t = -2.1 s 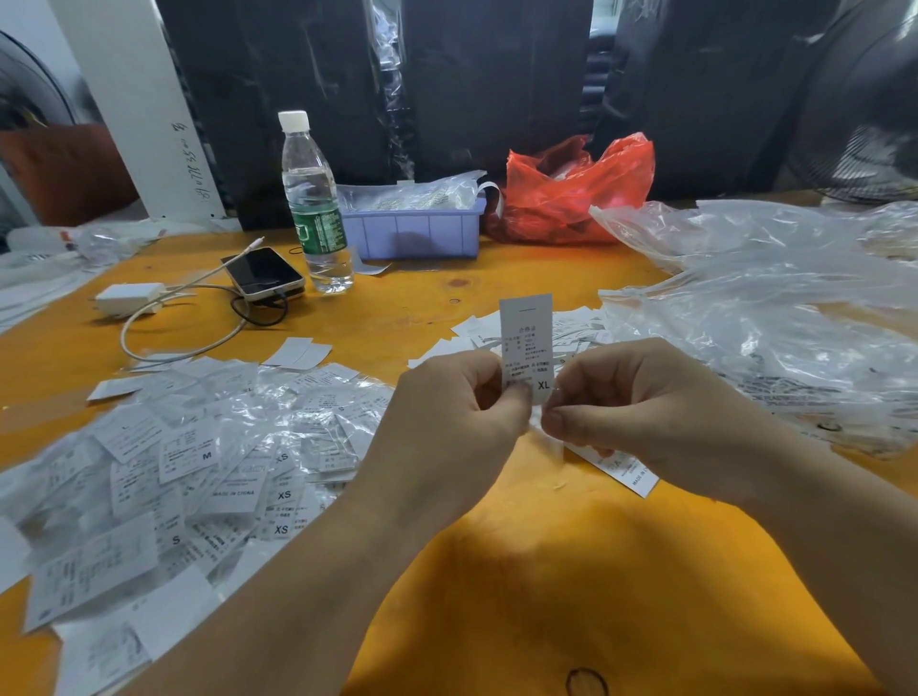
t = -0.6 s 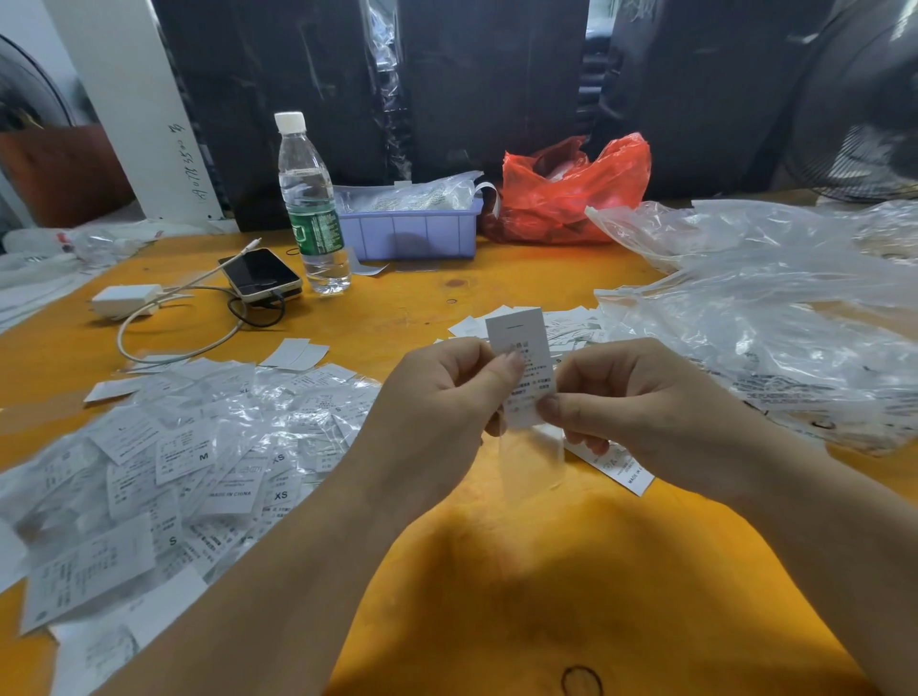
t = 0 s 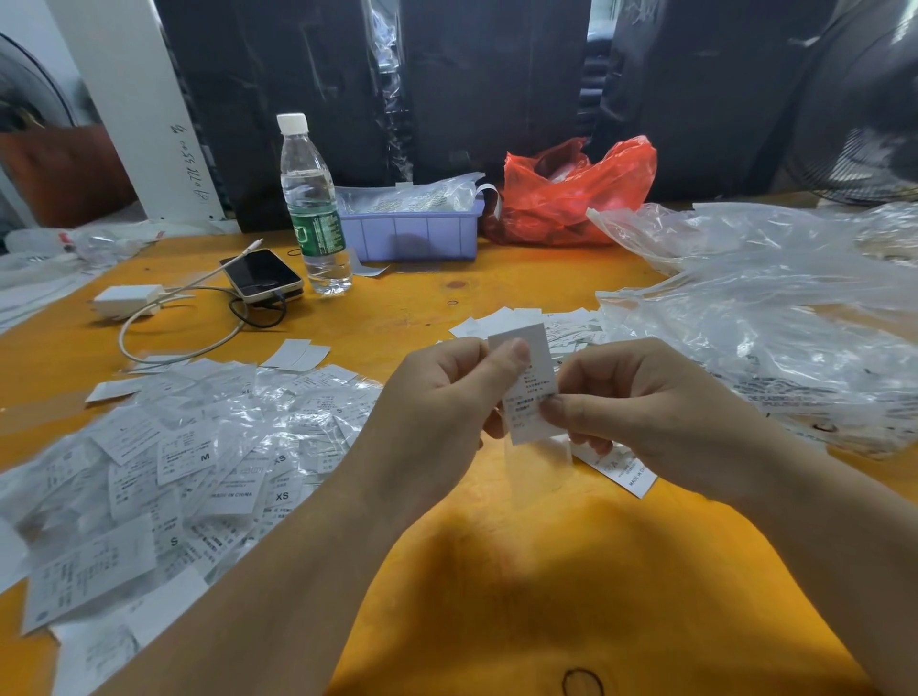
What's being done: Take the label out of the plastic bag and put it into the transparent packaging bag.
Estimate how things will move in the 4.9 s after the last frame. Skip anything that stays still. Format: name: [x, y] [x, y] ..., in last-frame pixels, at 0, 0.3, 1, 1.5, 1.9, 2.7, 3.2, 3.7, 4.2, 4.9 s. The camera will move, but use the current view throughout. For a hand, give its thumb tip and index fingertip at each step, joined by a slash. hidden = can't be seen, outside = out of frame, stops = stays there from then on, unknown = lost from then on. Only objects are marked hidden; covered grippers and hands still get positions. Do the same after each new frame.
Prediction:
white XL size label: [526, 383] [523, 383] [529, 404] [534, 397] [541, 391] [537, 417] [414, 451] hidden hidden hidden
small clear packaging bag: [536, 452] [534, 451] [532, 429] [534, 408] [541, 397] [536, 420] [417, 450] hidden hidden hidden
white S size label: hidden hidden hidden hidden hidden hidden hidden hidden [577, 425] [554, 369]
left hand: [522, 345]/[533, 385] [528, 369]/[535, 379] [528, 375]/[523, 364] [537, 372]/[522, 361] [518, 367]/[529, 400] [529, 387]/[534, 408] [412, 399]/[431, 377] [434, 404]/[437, 382] [576, 457]/[576, 425] [550, 388]/[539, 354]
right hand: [537, 405]/[549, 425] [549, 407]/[553, 428] [544, 406]/[542, 422] [546, 379]/[548, 407] [565, 347]/[559, 319] [556, 374]/[555, 364] [622, 339]/[609, 327] [594, 403]/[582, 374] [580, 400]/[576, 406] [590, 351]/[584, 357]

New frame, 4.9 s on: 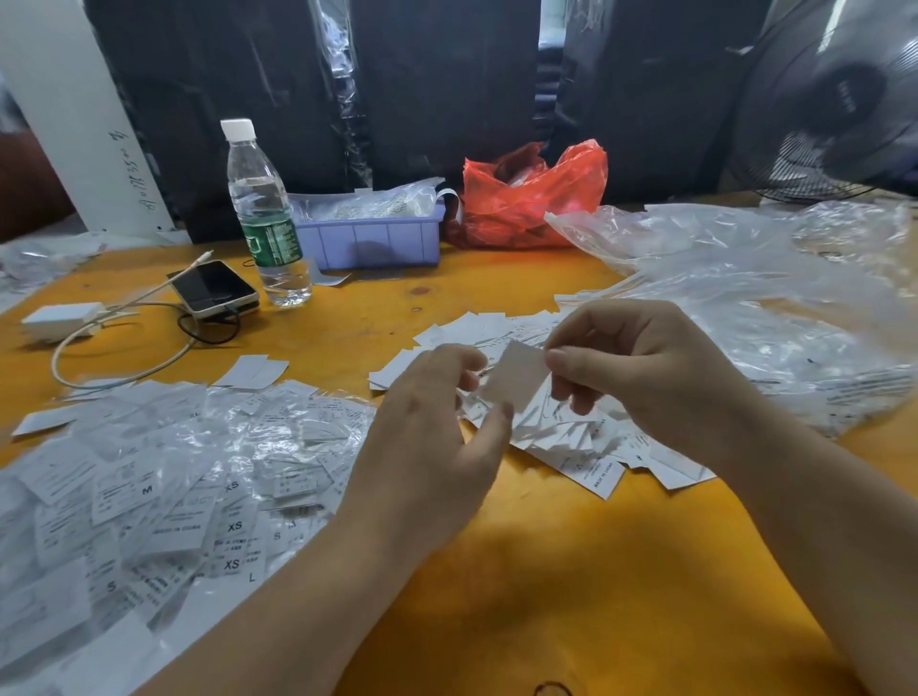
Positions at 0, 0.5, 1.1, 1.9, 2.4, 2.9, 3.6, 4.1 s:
white S size label: [515, 376] [485, 391] [497, 400] [525, 431] stops
left hand: [512, 395]/[499, 361] [476, 392]/[482, 376] [481, 390]/[480, 384] [512, 414]/[514, 419] [514, 414]/[516, 424] [513, 414]/[515, 424] [509, 417]/[513, 421] [512, 419]/[520, 417]
right hand: [549, 356]/[543, 363] [523, 412]/[517, 395] [627, 315]/[610, 316] [696, 370]/[699, 375] [704, 353]/[692, 346] [715, 356]/[722, 358] [712, 351]/[702, 329] [719, 337]/[704, 315]

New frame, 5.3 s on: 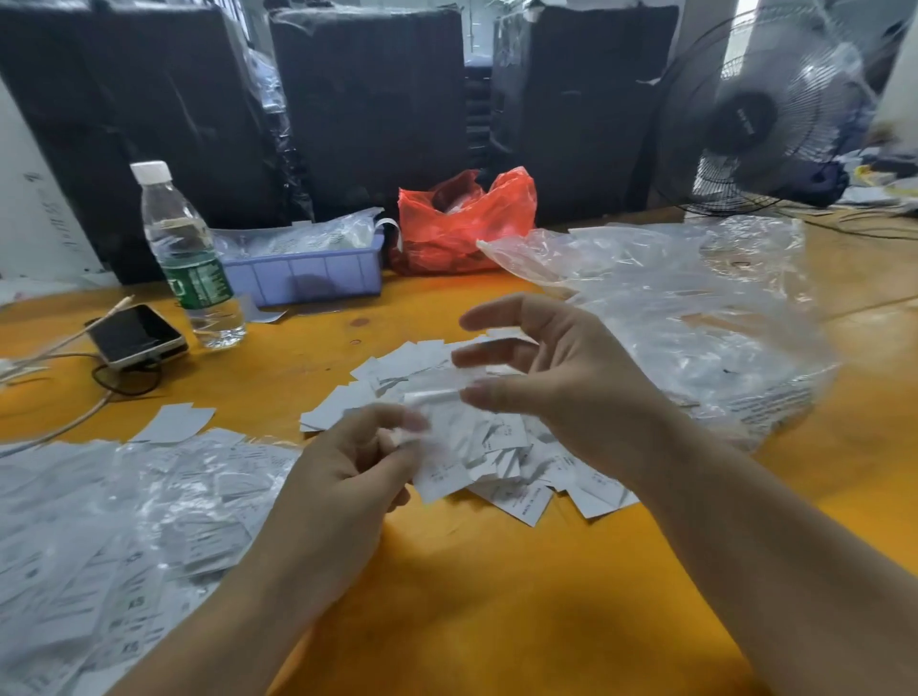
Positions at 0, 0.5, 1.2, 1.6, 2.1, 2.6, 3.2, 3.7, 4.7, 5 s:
white S size label: [433, 462] [412, 454] [391, 451] [378, 433] [377, 401] [377, 401] [385, 407] [375, 400] stops
small clear packaging bag: [448, 423] [421, 446] [423, 459] [418, 461] [411, 486] [408, 481] [406, 487] [419, 471] [411, 482] [412, 482]
left hand: [422, 439]/[431, 427] [402, 413]/[416, 442] [399, 415]/[397, 431] [364, 387]/[386, 413] [364, 397]/[354, 368] [367, 400]/[350, 359] [375, 408]/[360, 366] [368, 401]/[347, 363] [364, 403]/[373, 398] [367, 412]/[372, 399]
right hand: [464, 401]/[460, 329] [426, 472]/[409, 379] [415, 453]/[411, 449] [407, 451]/[421, 461] [402, 467]/[424, 473] [394, 475]/[416, 477] [394, 481]/[403, 482] [412, 456]/[419, 463] [415, 462]/[413, 478] [413, 458]/[413, 472]

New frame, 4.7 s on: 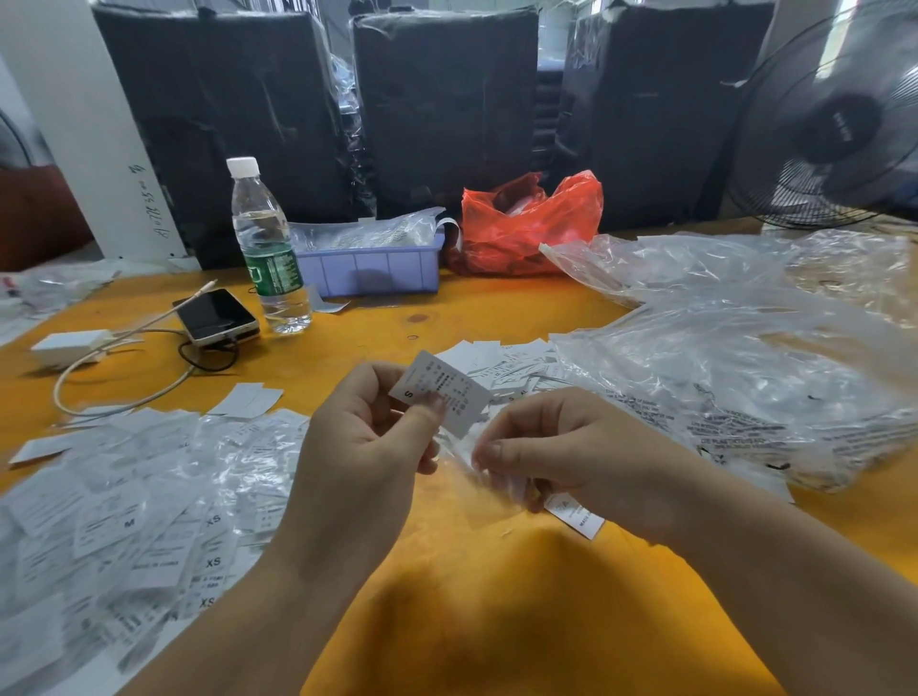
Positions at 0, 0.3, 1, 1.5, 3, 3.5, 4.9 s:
white S size label: [440, 393] [444, 398] [456, 413] [462, 442] [460, 404] [450, 403] [462, 414]
small clear packaging bag: [476, 479] [476, 479] [480, 489] [490, 503] [496, 511] [489, 508] [489, 492]
left hand: [434, 397]/[445, 393] [436, 406]/[443, 394] [473, 419]/[467, 424] [464, 411]/[468, 410] [472, 395]/[467, 417] [457, 404]/[464, 409] [492, 447]/[480, 419]
right hand: [480, 460]/[479, 475] [479, 456]/[477, 469] [467, 455]/[471, 475] [484, 467]/[506, 490] [479, 477]/[477, 484] [481, 468]/[485, 482] [484, 456]/[499, 472]

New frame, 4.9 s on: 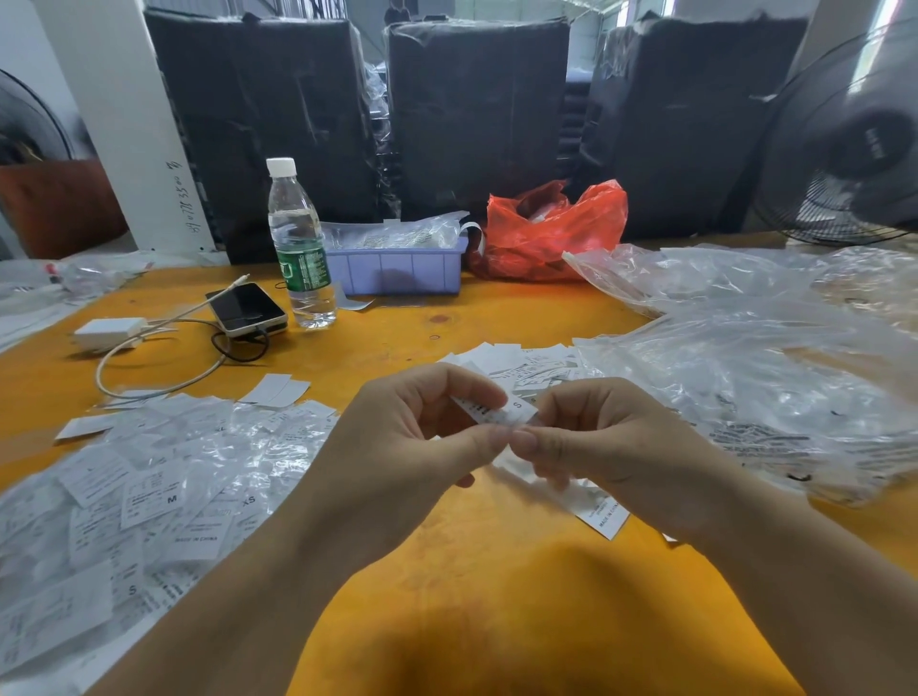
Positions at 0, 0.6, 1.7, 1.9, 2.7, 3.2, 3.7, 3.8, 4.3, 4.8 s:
white S size label: [495, 409] [508, 409] [525, 380] [516, 397] [535, 368] [544, 366] [547, 359] [546, 360] stops
small clear packaging bag: [519, 485] [512, 519] [506, 448] [504, 454] [515, 440] [528, 439] stops
left hand: [524, 441]/[512, 415] [525, 446]/[525, 424] [492, 406]/[474, 359] [481, 403]/[467, 353] [510, 416]/[514, 427] [525, 431]/[525, 437] [527, 433]/[525, 433] [526, 434]/[524, 434] [533, 437]/[526, 434] [523, 437]/[515, 426]
right hand: [515, 450]/[528, 467] [528, 449]/[528, 457] [528, 425]/[521, 425] [523, 431]/[515, 433] [544, 405]/[533, 412] [551, 394]/[542, 404] [551, 386]/[549, 399] stops

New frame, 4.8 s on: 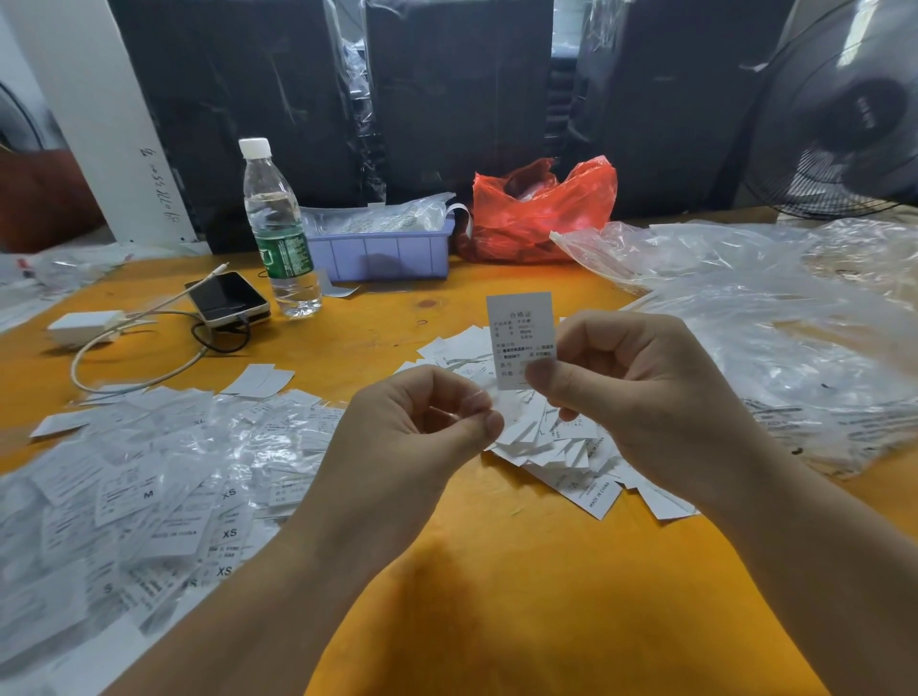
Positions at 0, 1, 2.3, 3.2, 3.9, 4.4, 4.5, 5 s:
white S size label: [522, 340] [514, 355] [528, 342] [532, 336] [525, 346] [530, 337] [517, 360] [506, 374]
left hand: [507, 419]/[498, 408] [508, 409]/[507, 416] [503, 413]/[501, 414] [498, 406]/[500, 411] [491, 399]/[491, 407] [494, 392]/[478, 404] [492, 393]/[477, 411] [493, 380]/[515, 398]
right hand: [532, 365]/[526, 379] [532, 385]/[512, 389] [542, 375]/[524, 381] [543, 364]/[530, 378] [537, 383]/[526, 391] [543, 376]/[526, 383] [531, 391]/[522, 408] [519, 403]/[510, 411]

